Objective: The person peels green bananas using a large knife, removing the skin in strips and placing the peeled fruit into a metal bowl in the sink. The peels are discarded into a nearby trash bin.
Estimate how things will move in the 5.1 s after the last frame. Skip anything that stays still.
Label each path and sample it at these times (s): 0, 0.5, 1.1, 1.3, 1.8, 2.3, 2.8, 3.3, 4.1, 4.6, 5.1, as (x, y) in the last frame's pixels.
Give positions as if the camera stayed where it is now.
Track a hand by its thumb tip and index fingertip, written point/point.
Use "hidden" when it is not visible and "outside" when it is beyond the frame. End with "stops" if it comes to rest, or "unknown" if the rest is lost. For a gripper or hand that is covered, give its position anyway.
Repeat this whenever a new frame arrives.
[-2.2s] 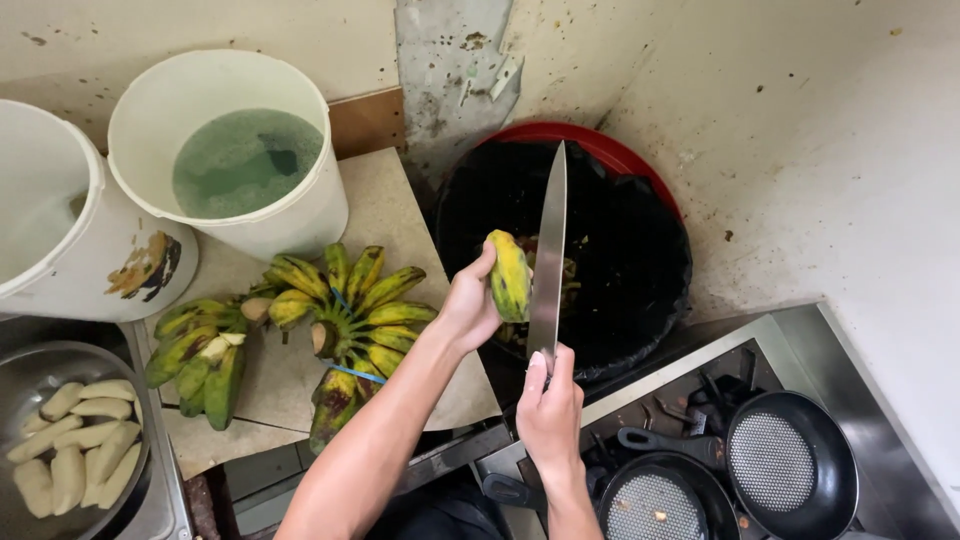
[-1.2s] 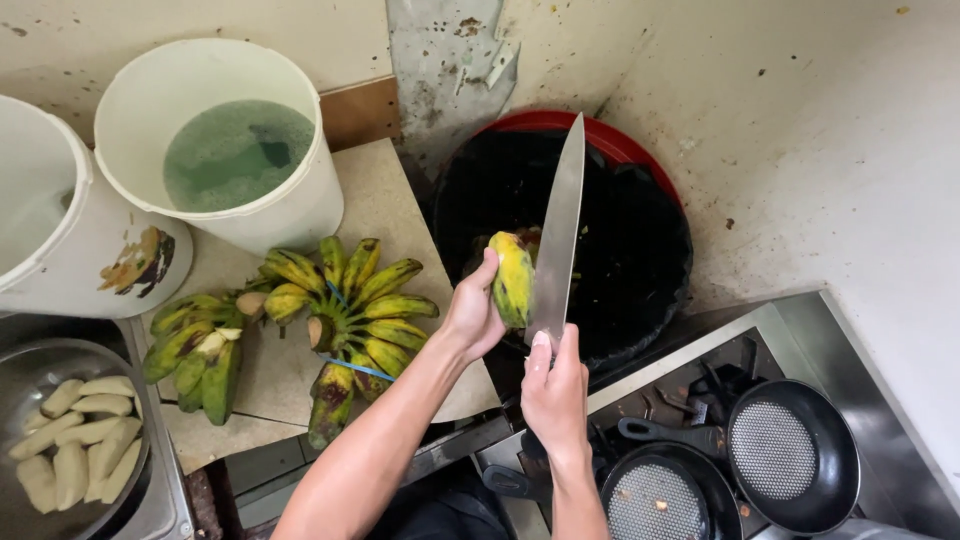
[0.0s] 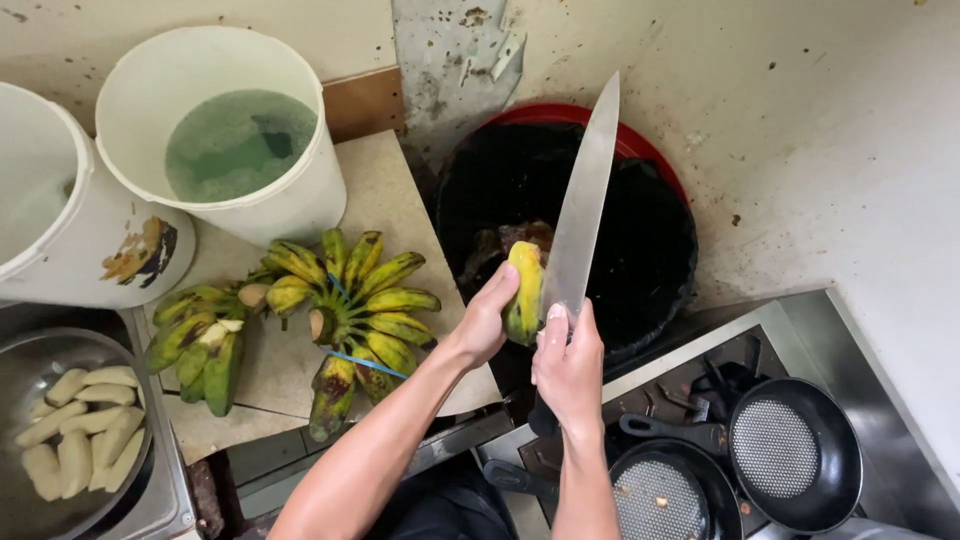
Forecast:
large chef's knife with black handle: (573, 247) (569, 251) (575, 245) (574, 244) (572, 244) (572, 244) (567, 241) (568, 235) (511, 334) (510, 353) (500, 362)
yellow-green banana: (523, 291) (524, 290) (523, 298) (521, 301) (518, 308) (516, 299) (511, 297) (508, 293) (462, 258) (450, 238) (446, 238)
left hand: (520, 268)/(536, 250) (520, 263)/(539, 249) (514, 281)/(540, 264) (513, 279)/(540, 266) (516, 295)/(541, 284) (515, 304)/(532, 285) (513, 311)/(531, 283) (511, 316)/(528, 276) (442, 243)/(485, 225) (439, 228)/(474, 206) (445, 235)/(471, 209)
right hand: (563, 312)/(543, 314) (562, 318)/(543, 317) (563, 307)/(543, 304) (562, 307)/(543, 303) (557, 304)/(540, 323) (558, 306)/(544, 329) (551, 309)/(538, 327) (546, 312)/(531, 331) (538, 396)/(526, 365) (536, 435)/(522, 403) (526, 433)/(514, 402)

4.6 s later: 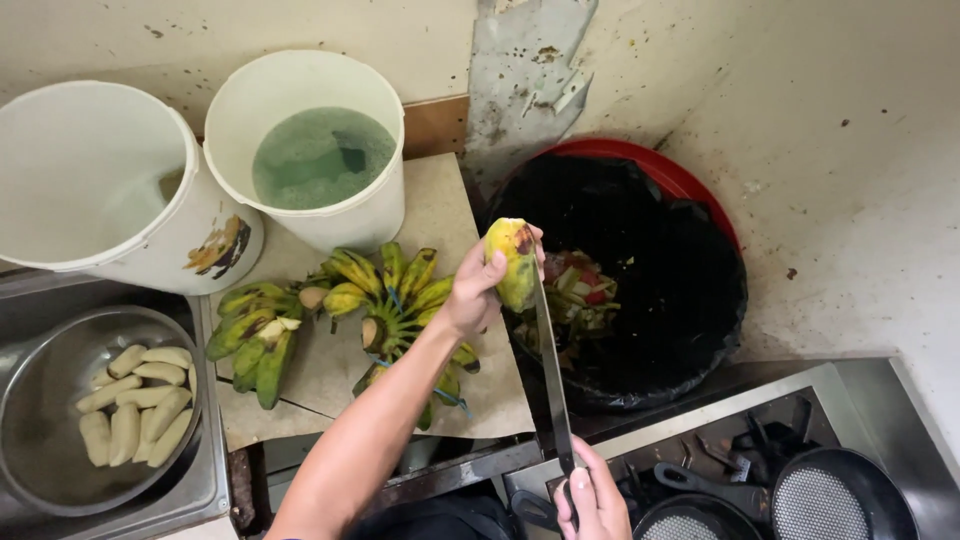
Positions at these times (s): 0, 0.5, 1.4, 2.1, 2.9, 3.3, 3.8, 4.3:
large chef's knife with black handle: (554, 382) (542, 390) (531, 392) (539, 410) (551, 398) (548, 405) (540, 413) (522, 397)
yellow-green banana: (513, 264) (509, 264) (508, 253) (507, 262) (510, 252) (503, 250) (500, 252) (493, 243)
left hand: (506, 254)/(538, 235) (511, 262)/(535, 238) (509, 244)/(526, 219) (507, 249)/(530, 233) (518, 257)/(510, 219) (516, 253)/(506, 218) (528, 258)/(504, 217) (523, 239)/(480, 214)
right hand: (574, 470)/(560, 434) (564, 467)/(553, 432) (543, 455)/(536, 420) (561, 475)/(550, 445) (563, 479)/(555, 443) (574, 486)/(564, 451) (562, 481)/(551, 450) (529, 465)/(523, 433)

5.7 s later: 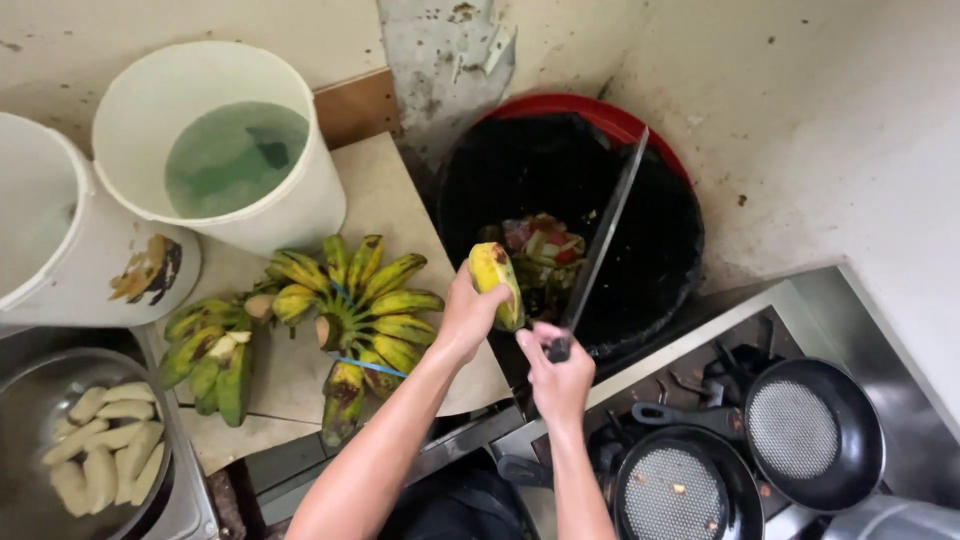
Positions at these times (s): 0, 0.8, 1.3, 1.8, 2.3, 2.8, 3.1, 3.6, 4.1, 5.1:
large chef's knife with black handle: (595, 258) (585, 246) (574, 215) (589, 218) (555, 211) (547, 206) (563, 213) (576, 202) (594, 194) (610, 206)
yellow-green banana: (497, 283) (505, 297) (516, 290) (524, 298) (515, 278) (505, 283) (505, 285) (516, 283) (514, 290) (512, 277)
banana peel: hidden hidden hidden (547, 291) (534, 281) (527, 284) (532, 282) (547, 278) (552, 270) (554, 268)
left hand: (508, 297)/(499, 272) (520, 308)/(513, 290) (546, 298)/(521, 271) (535, 305)/(530, 270) (542, 276)/(513, 257) (527, 254)/(520, 264) (528, 259)/(523, 271) (530, 278)/(511, 255) (529, 281)/(519, 258) (542, 269)/(521, 264)
right hand: (522, 335)/(536, 336) (531, 311)/(524, 327) (535, 282)/(529, 286) (546, 284)/(544, 298) (538, 291)/(540, 283) (525, 298)/(538, 283) (522, 295)/(543, 283) (533, 283)/(557, 281) (534, 270)/(559, 275) (534, 282)/(551, 275)

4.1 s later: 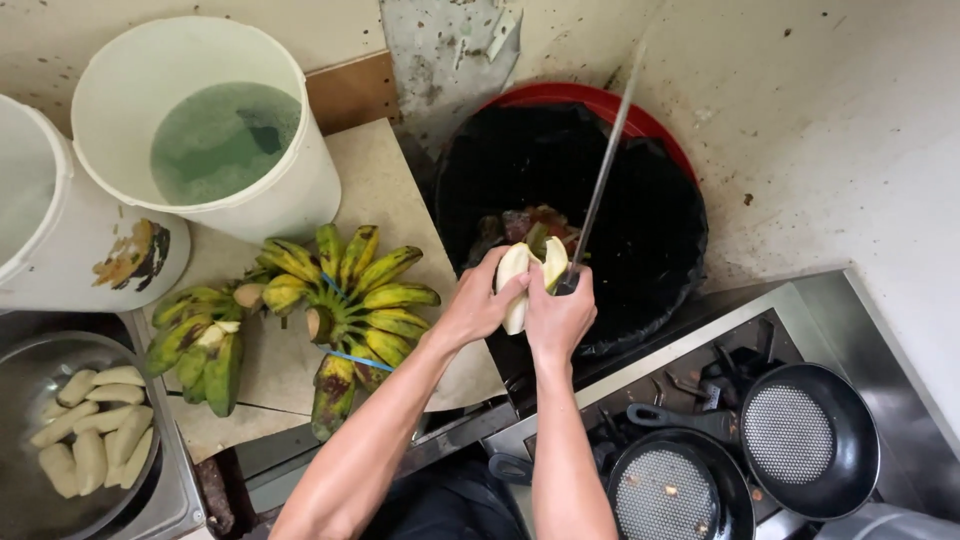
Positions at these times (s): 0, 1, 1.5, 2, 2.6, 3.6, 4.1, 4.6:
large chef's knife with black handle: (600, 187) (617, 201) (596, 216) (621, 188) (625, 193) (703, 160) hidden hidden
yellow-green banana: (513, 285) (512, 271) (514, 262) (510, 276) (514, 258) (469, 287) (322, 380) (64, 461)
banana peel: (554, 266) (555, 263) (551, 265) (548, 270) (546, 262) (616, 225) hidden hidden
left hand: (529, 276)/(520, 252) (542, 264)/(521, 257) (542, 237)/(516, 242) (534, 233)/(532, 256) (524, 231)/(527, 251) (484, 269)/(511, 268) (327, 355)/(305, 352) (94, 427)/(65, 420)
right hand: (535, 265)/(561, 270) (534, 277)/(551, 270) (525, 289)/(544, 272) (526, 293)/(555, 273) (530, 277)/(568, 265) (620, 219)/(655, 229) (664, 240)/(660, 238) (600, 292)/(598, 298)

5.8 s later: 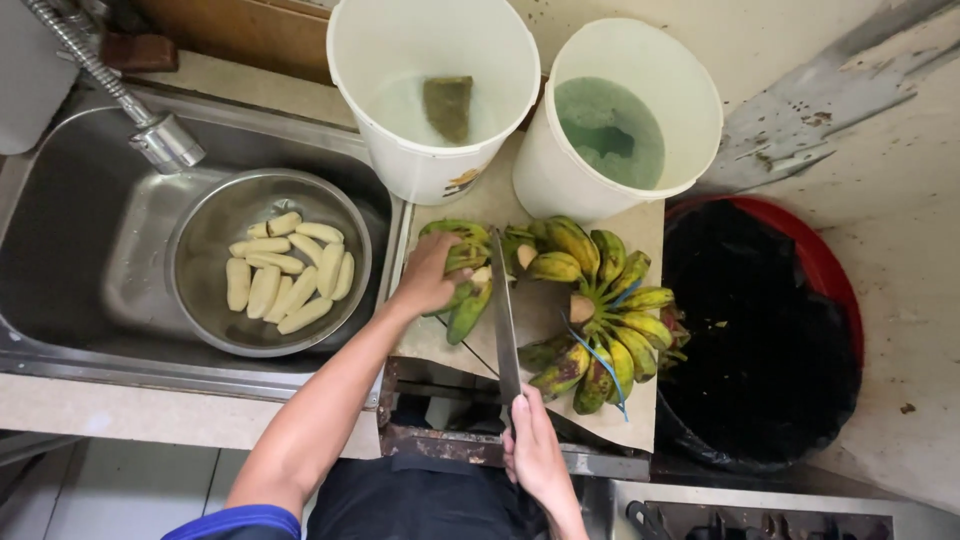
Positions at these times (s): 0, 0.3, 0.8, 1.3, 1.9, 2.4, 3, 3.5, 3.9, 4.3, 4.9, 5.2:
large chef's knife with black handle: (507, 353) (506, 353) (508, 334) (514, 326) (516, 348) (602, 333) (852, 347) (902, 364) (898, 351) (851, 331) (868, 369) (831, 380)
green banana with yellow side: (447, 282) (446, 278) (453, 266) (459, 263) (465, 248) (542, 294) (780, 344) (832, 348) (821, 351) (791, 344) (777, 347) (801, 355)
left hand: (470, 275)/(462, 246) (472, 271)/(465, 241) (471, 275)/(471, 243) (472, 277)/(472, 242) (474, 263)/(449, 229) (540, 298)/(531, 274) (782, 348)/(763, 328) (833, 352)/(810, 327) (824, 346)/(804, 329) (800, 321)/(770, 333) (801, 345)/(768, 325) (805, 333)/(809, 342)
right hand: (518, 397)/(501, 386) (520, 399)/(501, 395) (518, 366)/(505, 373) (522, 361)/(512, 363) (526, 374)/(517, 365) (598, 410)/(599, 360) (810, 425)/(816, 385) (872, 430)/(863, 384) (870, 409)/(857, 378) (838, 385)/(820, 371) (855, 418)/(830, 399) (828, 449)/(788, 415)

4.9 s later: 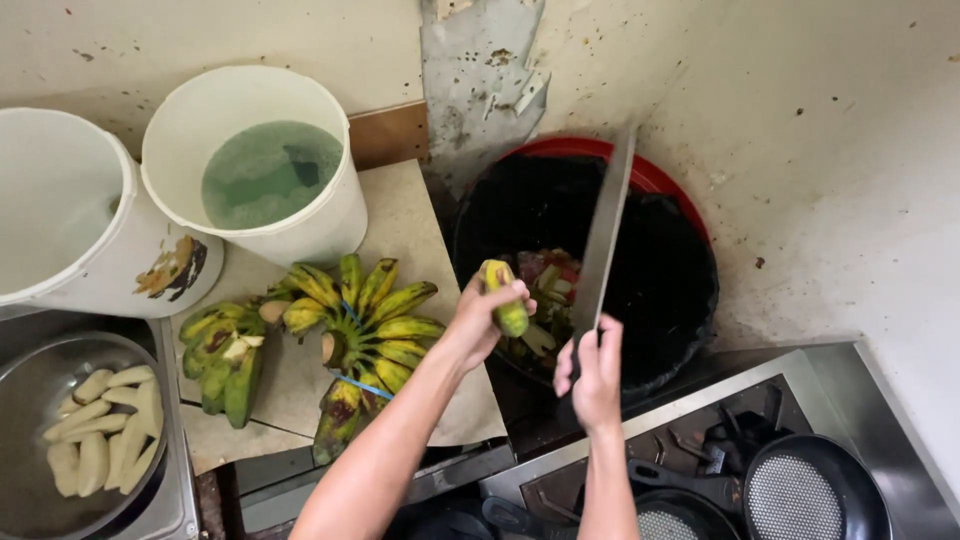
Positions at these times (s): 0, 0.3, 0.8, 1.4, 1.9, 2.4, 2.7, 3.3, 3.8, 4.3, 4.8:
large chef's knife with black handle: (594, 278) (551, 308) (553, 322) (548, 327) (551, 323) (555, 320) (555, 315) (560, 306) (567, 294) (565, 291) (582, 286)
green banana with yellow side: (506, 297) (507, 300) (524, 311) (521, 316) (522, 317) (525, 322) (525, 324) (524, 328) (524, 330) (517, 322) (521, 314)
left hand: (524, 286)/(508, 276) (505, 277)/(525, 280) (529, 295)/(533, 295) (523, 290)/(546, 301) (522, 297)/(523, 302) (528, 308)/(525, 305) (531, 314)/(525, 307) (528, 322)/(522, 310) (532, 338)/(526, 315) (521, 347)/(522, 310) (523, 336)/(514, 291)
right hand: (596, 332)/(583, 320) (559, 381)/(541, 358) (554, 400)/(540, 367) (546, 400)/(539, 358) (554, 388)/(536, 364) (560, 378)/(538, 370) (561, 374)/(538, 356) (570, 363)/(542, 340) (578, 353)/(548, 327) (573, 359)/(540, 429) (571, 359)/(521, 413)

